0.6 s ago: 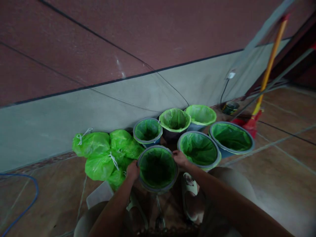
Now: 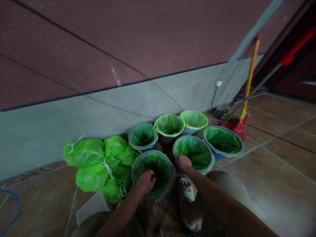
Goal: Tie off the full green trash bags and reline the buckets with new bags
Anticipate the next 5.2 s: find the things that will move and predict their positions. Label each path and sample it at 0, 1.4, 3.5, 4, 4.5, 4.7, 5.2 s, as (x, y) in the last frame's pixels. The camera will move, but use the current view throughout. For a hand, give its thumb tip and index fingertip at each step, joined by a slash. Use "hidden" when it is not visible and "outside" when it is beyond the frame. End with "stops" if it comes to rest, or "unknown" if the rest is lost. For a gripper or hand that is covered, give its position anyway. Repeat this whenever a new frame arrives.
left hand: (154, 180)/(154, 176) (176, 151)/(172, 149) (174, 153)/(173, 149) (175, 153)/(174, 150) (176, 154)/(172, 151) (170, 150)/(167, 148) (139, 158)/(136, 156)
right hand: (176, 161)/(179, 160) (212, 156)/(210, 154) (243, 143)/(244, 145) (242, 147)/(242, 150) (236, 147)/(241, 151) (239, 141)/(243, 143) (151, 150)/(149, 147)

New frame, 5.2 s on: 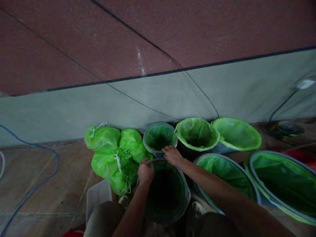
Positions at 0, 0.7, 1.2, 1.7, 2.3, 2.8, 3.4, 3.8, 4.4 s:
left hand: (149, 163)/(147, 158) (145, 167)/(144, 163) (142, 172)/(141, 169) (138, 180)/(142, 178) (138, 177)/(139, 174) (142, 177)/(139, 174) (139, 175)/(140, 173) (138, 176)/(139, 174) (136, 179)/(137, 175)
right hand: (165, 158)/(163, 154) (157, 146)/(157, 146) (160, 154)/(159, 151) unknown

